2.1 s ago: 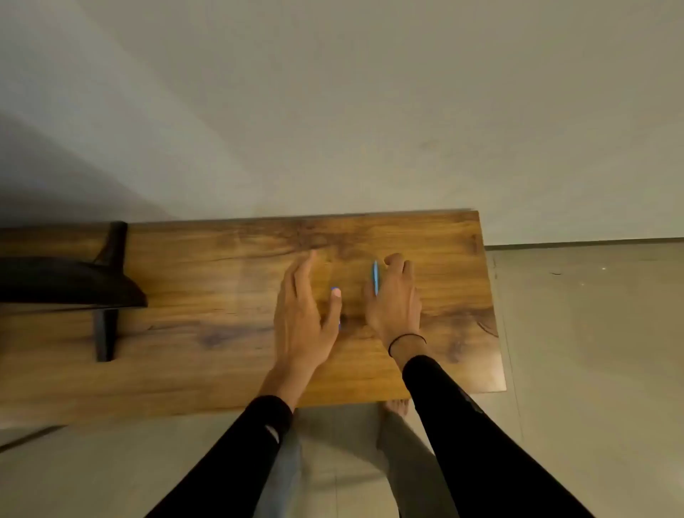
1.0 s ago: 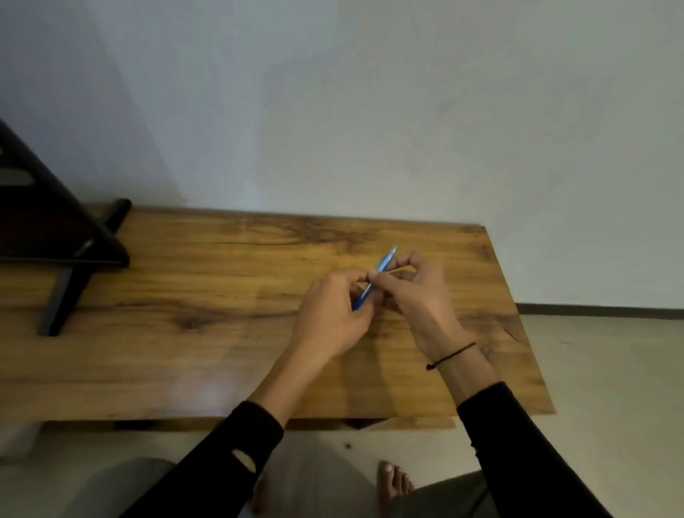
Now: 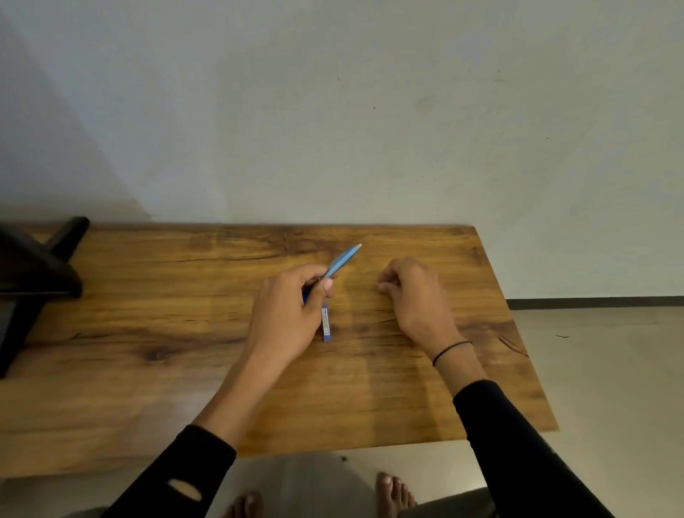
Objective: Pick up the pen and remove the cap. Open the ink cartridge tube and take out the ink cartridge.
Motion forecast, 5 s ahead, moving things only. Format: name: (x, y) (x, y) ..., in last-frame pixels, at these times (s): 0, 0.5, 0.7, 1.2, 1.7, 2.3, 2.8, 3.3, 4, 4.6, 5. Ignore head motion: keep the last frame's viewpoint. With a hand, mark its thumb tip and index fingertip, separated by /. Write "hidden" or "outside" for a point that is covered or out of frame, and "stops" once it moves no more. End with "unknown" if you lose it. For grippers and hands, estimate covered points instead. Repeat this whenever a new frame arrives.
blue mechanical pencil (pen): (324, 278) (333, 287) (338, 287) (345, 295) (295, 281) (295, 293) hidden hidden hidden hidden hidden
translucent refill tube: (326, 319) (326, 319) (326, 319) (326, 319) (326, 319) (324, 314) (328, 286) (337, 306) (324, 284) (335, 257) (336, 262)
blue tube cap: hidden hidden hidden hidden (324, 296) (321, 297) (330, 266) (345, 282) (362, 313) stops
tiny white eraser plug: (359, 246) (371, 254) (376, 258) (391, 277) (405, 294) stops
left hand: (328, 276)/(336, 277) (338, 285)/(347, 281) (343, 286)/(352, 282) (349, 292)/(357, 294) (300, 277)/(299, 268) (304, 290)/(298, 285) (334, 274)/(339, 285) (345, 291)/(348, 293) (329, 272)/(333, 273) (331, 261)/(329, 257) (257, 240)/(336, 241)
right hand: (390, 284)/(382, 284) (383, 249)/(380, 249) (379, 255)/(378, 257) (403, 266)/(406, 275) (413, 271)/(415, 275) (319, 307)/(335, 309) (323, 283)/(339, 293) (349, 278)/(351, 281) (364, 306)/(368, 308) (345, 266)/(342, 258) (353, 249)/(347, 252)

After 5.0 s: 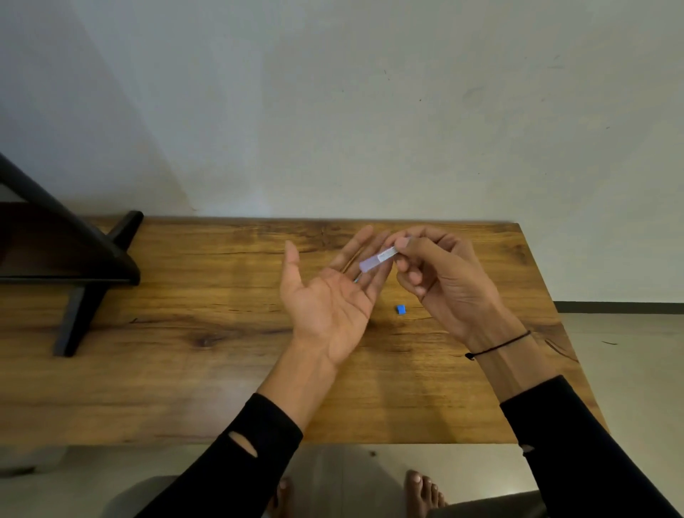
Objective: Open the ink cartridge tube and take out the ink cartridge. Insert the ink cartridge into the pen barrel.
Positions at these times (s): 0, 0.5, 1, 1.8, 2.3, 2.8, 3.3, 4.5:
blue mechanical pencil (pen): hidden hidden hidden hidden hidden hidden (347, 289) (373, 264)
translucent refill tube: (382, 257) (386, 259) (432, 224) (431, 318) stops
thin lead refill: hidden hidden (349, 275) (345, 277) (371, 257) (400, 235) (432, 211) (422, 221)
left hand: (300, 234)/(377, 237) (291, 240)/(390, 232) (284, 239)/(388, 228) (278, 235)/(382, 224) (282, 242)/(381, 241) (289, 235)/(387, 243) (359, 287)/(345, 267) (383, 260)/(378, 253)
right hand: (396, 244)/(389, 248) (394, 245)/(392, 248) (446, 213)/(441, 215) (452, 298)/(457, 288) (370, 285)/(350, 288) (378, 282)/(355, 289) (434, 211)/(438, 208) (418, 226)/(419, 223)

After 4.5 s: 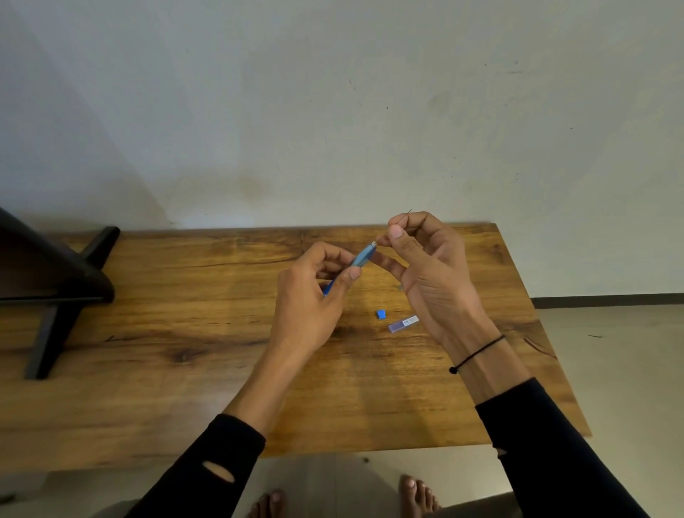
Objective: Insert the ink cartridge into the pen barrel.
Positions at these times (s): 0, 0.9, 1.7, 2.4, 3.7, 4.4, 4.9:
blue mechanical pencil (pen): (348, 270) (349, 268) (354, 266) (370, 273) (376, 280) (358, 261) (359, 261)
tiny translucent pen cap: (400, 287) (400, 287) (400, 287) (400, 287) (400, 287) (400, 287) (390, 242)
tiny white eraser plug: (422, 295) (422, 295) (409, 265) (391, 226) (391, 248) (366, 228) (364, 226)
left hand: (358, 266)/(353, 260) (358, 265)/(352, 259) (361, 267)/(355, 260) (373, 269)/(370, 264) (381, 279)/(375, 274) (359, 262)/(353, 259) (361, 261)/(356, 256)
right hand: (389, 231)/(391, 228) (443, 282)/(433, 279) (427, 288)/(418, 287) (404, 218)/(412, 205) (409, 237)/(397, 227) (409, 251)/(407, 230) (397, 245)/(393, 240)

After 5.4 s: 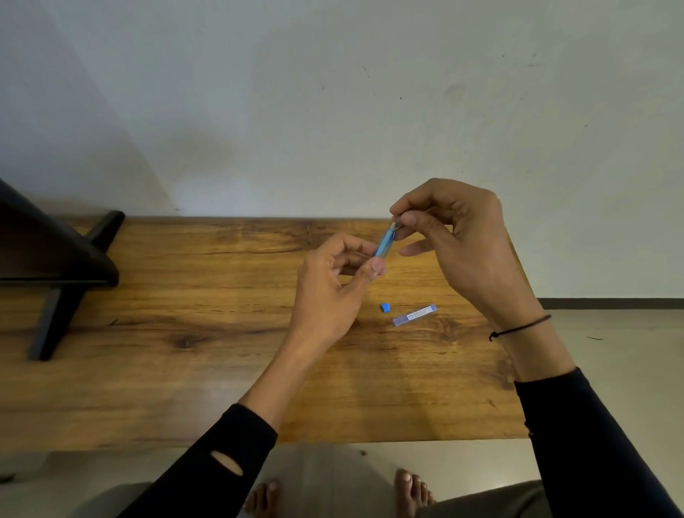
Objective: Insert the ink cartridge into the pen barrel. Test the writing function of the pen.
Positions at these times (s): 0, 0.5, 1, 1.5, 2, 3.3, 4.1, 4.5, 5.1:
blue mechanical pencil (pen): (377, 257) (382, 253) (392, 243) (409, 180) outside outside (615, 6) (612, 11) (590, 25)
tiny translucent pen cap: (395, 219) (398, 216) (411, 200) (433, 76) hidden hidden outside outside outside
left hand: (382, 259)/(373, 254) (384, 250)/(380, 247) (394, 239)/(390, 238) (395, 193)/(411, 197) (298, 140)/(321, 147) (326, 147)/(343, 153) stops
right hand: (412, 214)/(400, 215) (405, 212)/(396, 209) (414, 195)/(416, 188) (428, 111)/(403, 140) outside outside outside outside outside

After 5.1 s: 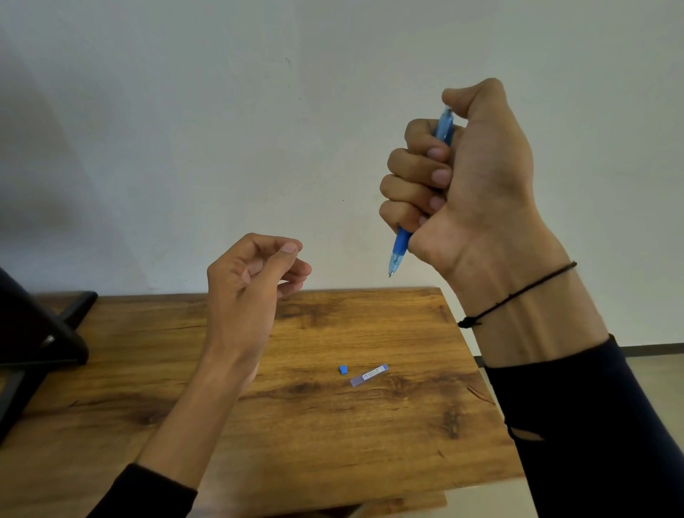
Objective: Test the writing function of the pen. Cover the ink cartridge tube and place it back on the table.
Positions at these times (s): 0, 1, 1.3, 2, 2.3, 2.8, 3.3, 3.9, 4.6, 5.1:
blue mechanical pencil (pen): (420, 191) (423, 191) (425, 189) (401, 210) (361, 267) (369, 323) (390, 358) (380, 361) (362, 367) (362, 367)
translucent refill tube: (370, 375) (370, 375) (370, 375) (370, 375) (370, 375) (370, 375) (370, 375) (367, 383) (322, 326) (308, 327)
blue tube cap: (343, 370) (343, 370) (343, 370) (343, 370) (343, 370) (343, 370) (343, 370) (343, 370) (343, 370) (340, 338)
tiny translucent pen cap: (449, 110) (454, 111) (456, 106) (393, 181) (375, 203) (365, 279) (384, 324) stops
left hand: (285, 247)/(297, 250) (287, 250)/(298, 252) (289, 251)/(298, 252) (295, 257)/(303, 256) (359, 294)/(365, 301) (356, 319)/(355, 329) (340, 312)/(343, 321) (333, 309)/(335, 315) (326, 315)/(325, 311) (310, 313)/(313, 310)
right hand: (442, 102)/(455, 154) (447, 103)/(458, 154) (450, 99)/(457, 153) (409, 141)/(398, 158) (369, 205)/(345, 217) (361, 301)/(374, 298) (383, 340)/(391, 323) (370, 381)/(374, 374) (337, 330)/(335, 327) (346, 365)/(341, 359)

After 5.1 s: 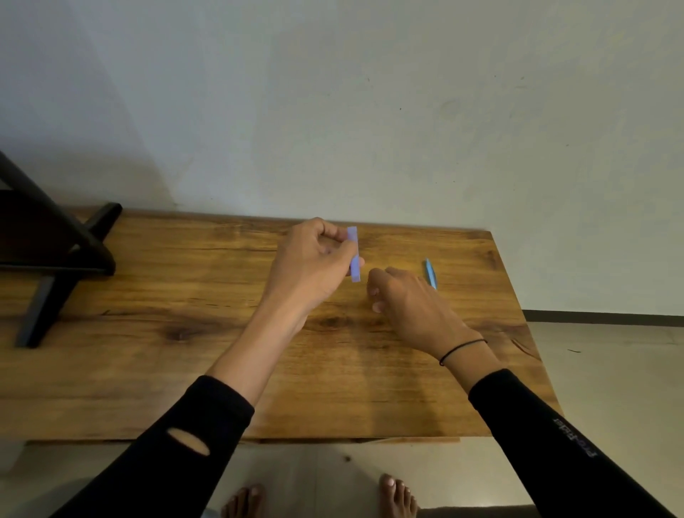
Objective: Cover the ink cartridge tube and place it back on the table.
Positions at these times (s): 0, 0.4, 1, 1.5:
translucent refill tube: (354, 254) (369, 257) (377, 275) (380, 266)
blue tube cap: (383, 272) (385, 239) (381, 264) (381, 235)
left hand: (350, 241)/(354, 238) (375, 257)/(375, 254) (374, 273)/(375, 268) (375, 251)/(388, 253)
right hand: (381, 302)/(376, 295) (389, 241)/(390, 233) (387, 260)/(385, 257) (377, 250)/(379, 235)

